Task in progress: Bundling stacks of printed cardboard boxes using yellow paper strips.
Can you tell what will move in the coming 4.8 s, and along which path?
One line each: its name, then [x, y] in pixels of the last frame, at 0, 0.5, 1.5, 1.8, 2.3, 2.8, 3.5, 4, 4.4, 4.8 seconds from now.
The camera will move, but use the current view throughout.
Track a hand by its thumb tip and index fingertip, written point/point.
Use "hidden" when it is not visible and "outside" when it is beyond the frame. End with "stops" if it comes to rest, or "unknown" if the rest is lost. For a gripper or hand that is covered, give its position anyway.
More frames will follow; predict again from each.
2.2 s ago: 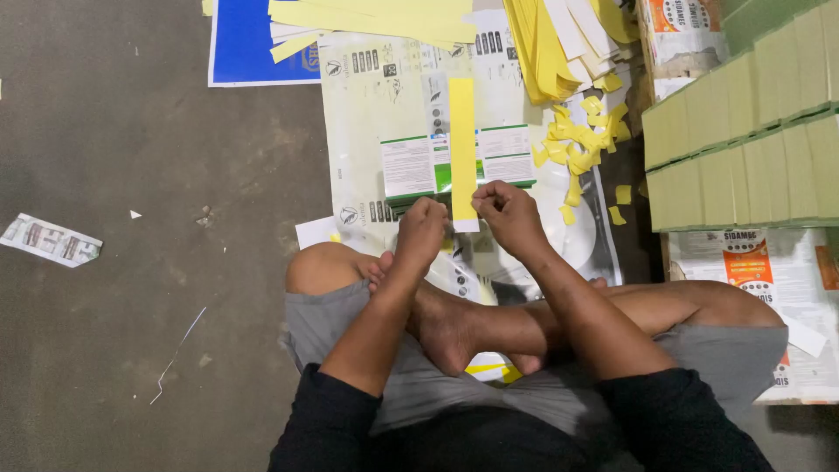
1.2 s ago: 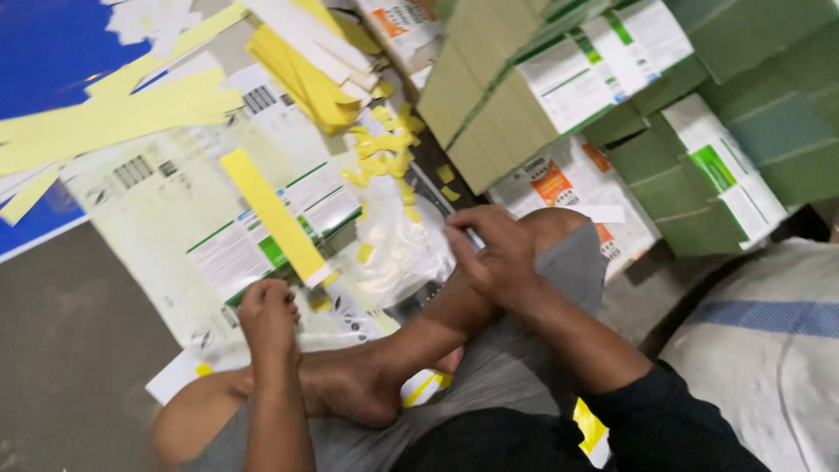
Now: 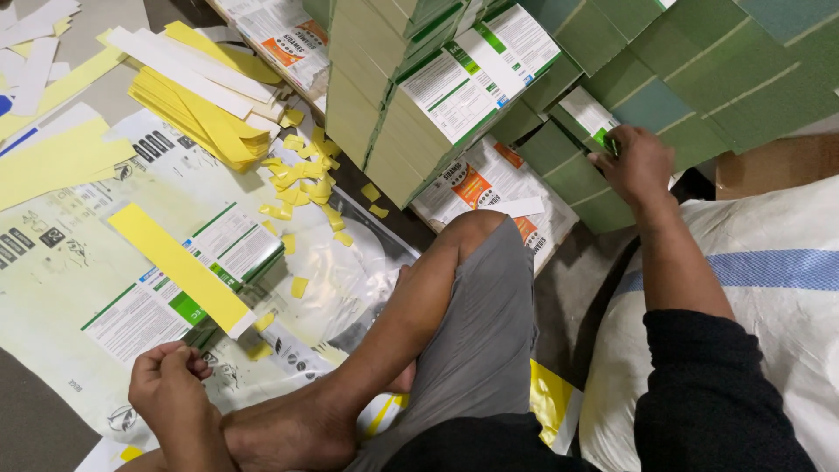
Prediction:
stack of green and white printed flat boxes: [607, 138] [639, 131] [112, 407] [125, 331] [99, 320] [119, 307] [92, 312] [123, 302] [127, 301] [129, 303]
left hand: [180, 350]/[181, 346] [178, 348]/[179, 344] [140, 373]/[144, 329] [151, 342]/[144, 316] [140, 337]/[75, 328] [141, 340]/[96, 326] [105, 348]/[95, 333] [127, 339]/[133, 334] [130, 338]/[132, 332] [135, 337]/[141, 334]
right hand: [590, 159]/[611, 138] [656, 152]/[676, 155] [314, 176]/[302, 188] [284, 210]/[272, 184] [264, 228]/[251, 185] [270, 217]/[257, 206] [272, 208]/[263, 197] [277, 211]/[277, 209] stops

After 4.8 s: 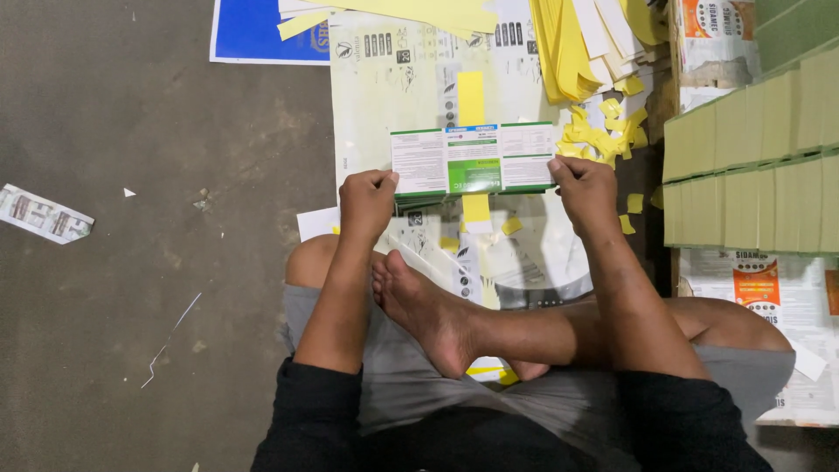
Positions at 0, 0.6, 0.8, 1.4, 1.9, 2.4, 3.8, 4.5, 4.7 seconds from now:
yellow paper strip with white back: [475, 203] [475, 203] [475, 203] [475, 203] [445, 120] [460, 149] [466, 179] stops
left hand: [395, 175]/[393, 174] [462, 211]/[464, 187] [452, 201]/[462, 183] [449, 201]/[462, 182] [464, 202]/[462, 185] [463, 200]/[461, 183] [439, 199]/[456, 186] [435, 196]/[457, 161] [436, 195]/[454, 156]
right hand: [551, 162]/[553, 158] [548, 167]/[556, 160] [558, 138]/[577, 116] [477, 107]/[496, 58] [487, 132]/[485, 119] [481, 176]/[479, 166] [474, 179]/[487, 177] [468, 179]/[482, 173] [465, 175]/[481, 135]

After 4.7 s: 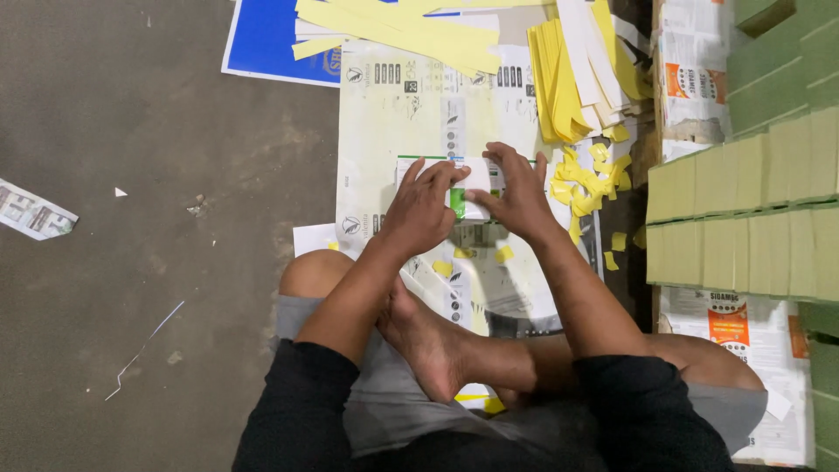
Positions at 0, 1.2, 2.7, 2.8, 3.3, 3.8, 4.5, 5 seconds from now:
yellow paper strip with white back: hidden [580, 44] [520, 192] [531, 176] [505, 164] [534, 174] [511, 177] [473, 164]
left hand: [443, 207]/[463, 170] [442, 199]/[449, 187] [490, 239]/[493, 240] [492, 240]/[493, 240] [485, 238]/[490, 234] [491, 241]/[489, 244] [485, 240]/[486, 238] [477, 225]/[479, 241]
right hand: [471, 190]/[490, 153] [584, 121]/[589, 114] [499, 242]/[514, 211] [499, 241]/[515, 213] [503, 239]/[518, 228] [499, 245]/[511, 227] [502, 239]/[501, 231] [493, 249]/[493, 242]

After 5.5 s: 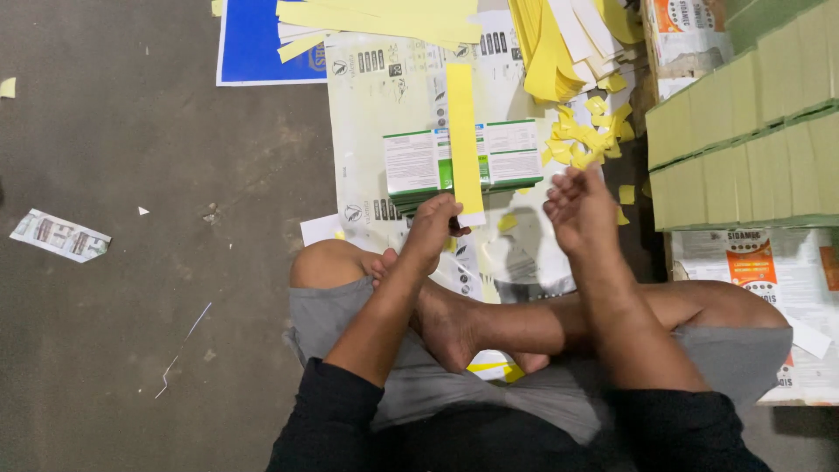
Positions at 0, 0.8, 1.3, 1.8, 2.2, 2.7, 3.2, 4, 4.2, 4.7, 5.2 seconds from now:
yellow paper strip with white back: [463, 144] [475, 127] stops
left hand: [456, 203]/[465, 213] [427, 195]/[435, 214] [393, 187]/[403, 211] [386, 190]/[394, 215] [384, 189]/[392, 214] [391, 190]/[397, 213] [387, 189]/[394, 210] [388, 189]/[397, 214] [388, 189]/[393, 211] [391, 191]/[395, 216] [394, 187]/[400, 209]
right hand: [595, 165]/[571, 174] [558, 169]/[544, 186] outside outside outside outside outside outside outside outside outside

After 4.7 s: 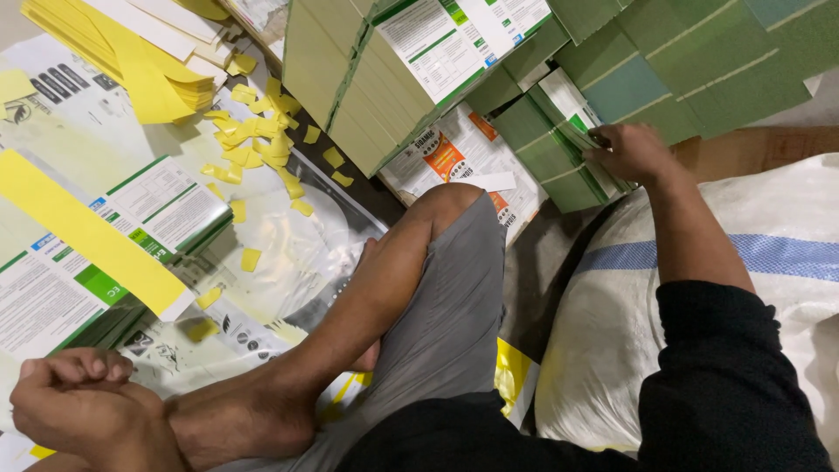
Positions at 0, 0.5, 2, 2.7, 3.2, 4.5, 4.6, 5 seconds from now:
left hand: [44, 373]/[78, 393] [31, 373]/[70, 387] [31, 375]/[79, 381] [33, 373]/[79, 376] [42, 369]/[71, 375] [44, 373]/[86, 371] stops
right hand: [585, 156]/[593, 140] [585, 157]/[594, 139] [605, 137]/[612, 140] [600, 145]/[602, 131] [583, 172]/[591, 133] [587, 176]/[594, 130] [589, 179]/[593, 129] [598, 197]/[607, 144]

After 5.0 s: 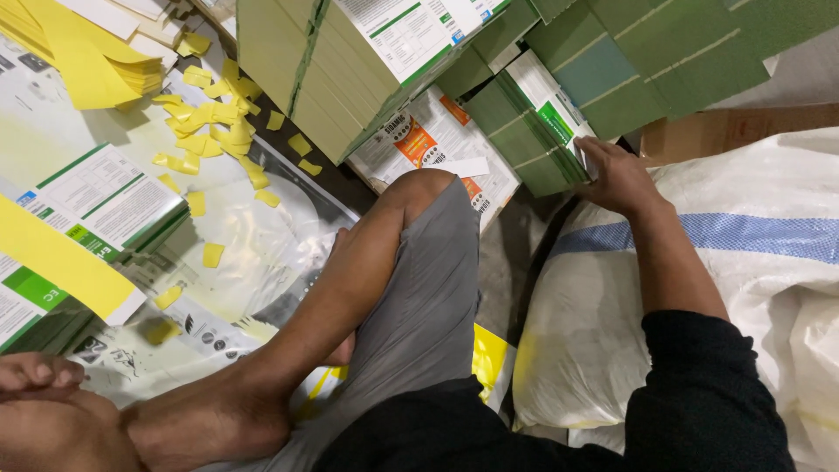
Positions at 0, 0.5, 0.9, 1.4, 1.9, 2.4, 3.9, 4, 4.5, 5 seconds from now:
left hand: outside/[33, 395] outside/[20, 390] outside/[31, 391] [4, 383]/[32, 387] [13, 385]/[32, 387] outside/[26, 387] [2, 372]/[32, 381] outside/[30, 385] outside/[31, 384] outside/[26, 389]
right hand: [570, 191]/[577, 139] [575, 187]/[576, 141] [595, 173]/[594, 126] [609, 166]/[609, 114] [598, 168]/[600, 129] [598, 159]/[602, 120] [592, 169]/[602, 132] [594, 168]/[603, 131] stops

